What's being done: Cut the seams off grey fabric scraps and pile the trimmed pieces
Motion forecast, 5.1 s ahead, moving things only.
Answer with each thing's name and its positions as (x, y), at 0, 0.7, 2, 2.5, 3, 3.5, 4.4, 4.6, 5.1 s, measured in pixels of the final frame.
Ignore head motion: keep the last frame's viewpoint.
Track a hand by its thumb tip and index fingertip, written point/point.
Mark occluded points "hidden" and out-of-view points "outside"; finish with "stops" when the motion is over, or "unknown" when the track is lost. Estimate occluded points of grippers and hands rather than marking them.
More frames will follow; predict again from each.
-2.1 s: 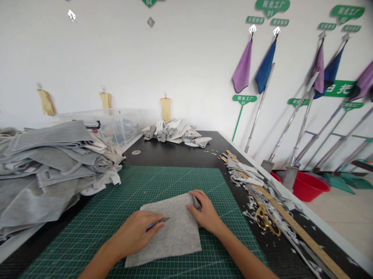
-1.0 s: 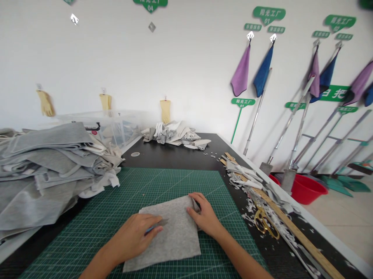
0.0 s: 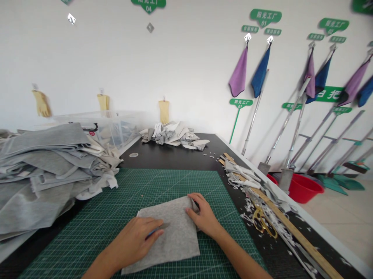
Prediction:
blue-handled thread snips: (156, 229) (158, 233) (182, 237) (183, 235) (182, 234) (173, 216) (165, 213) (162, 210) (142, 219)
left hand: (161, 233)/(165, 225) (162, 236)/(168, 224) (183, 245)/(188, 233) (184, 242)/(188, 234) (181, 239)/(187, 231) (174, 220)/(176, 215) (168, 214)/(169, 211) (164, 211)/(165, 207) (146, 220)/(148, 214)

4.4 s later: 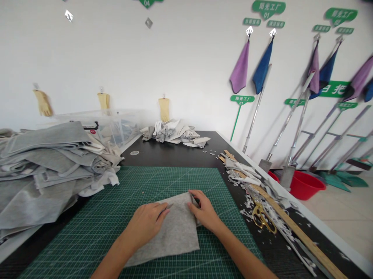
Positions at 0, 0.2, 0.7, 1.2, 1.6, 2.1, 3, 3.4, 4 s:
blue-handled thread snips: (166, 209) (162, 206) (143, 215) (126, 233) (133, 248) (150, 246) (173, 236) (176, 231) (158, 196)
left hand: (168, 210)/(170, 207) (164, 207)/(165, 203) (147, 215)/(149, 210) (131, 236)/(134, 224) (137, 252)/(143, 237) (150, 253)/(159, 236) (174, 242)/(178, 231) (178, 236)/(180, 229) (163, 199)/(162, 191)

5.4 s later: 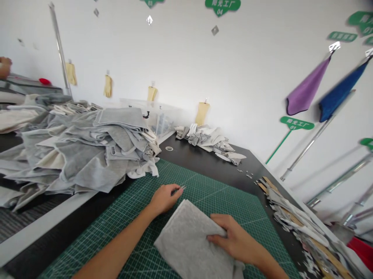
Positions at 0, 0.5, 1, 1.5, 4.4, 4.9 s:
folded grey fabric piece: (192, 244) (187, 140) (115, 113) stops
blue-handled thread snips: (178, 189) (180, 194) (180, 195) (181, 195) hidden (175, 200)
pale grey-white fabric piece: hidden hidden hidden hidden (240, 145) (208, 212)
right hand: (210, 233)/(213, 238) (188, 136)/(190, 134) (148, 109)/(147, 115) (199, 174)/(198, 171) (242, 140)/(244, 138) (239, 199)/(233, 196)

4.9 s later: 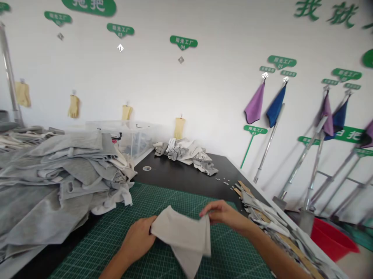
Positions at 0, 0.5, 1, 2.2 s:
blue-handled thread snips: (150, 230) (149, 238) (137, 233) (151, 235)
pale grey-white fabric piece: (184, 236) (181, 251) (190, 261) outside
left hand: (158, 226)/(161, 226) (154, 241)/(157, 235) (143, 232)/(143, 225) (160, 236)/(161, 227)
right hand: (210, 214)/(205, 212) (189, 267)/(192, 233) outside/(196, 252) outside/(195, 271)

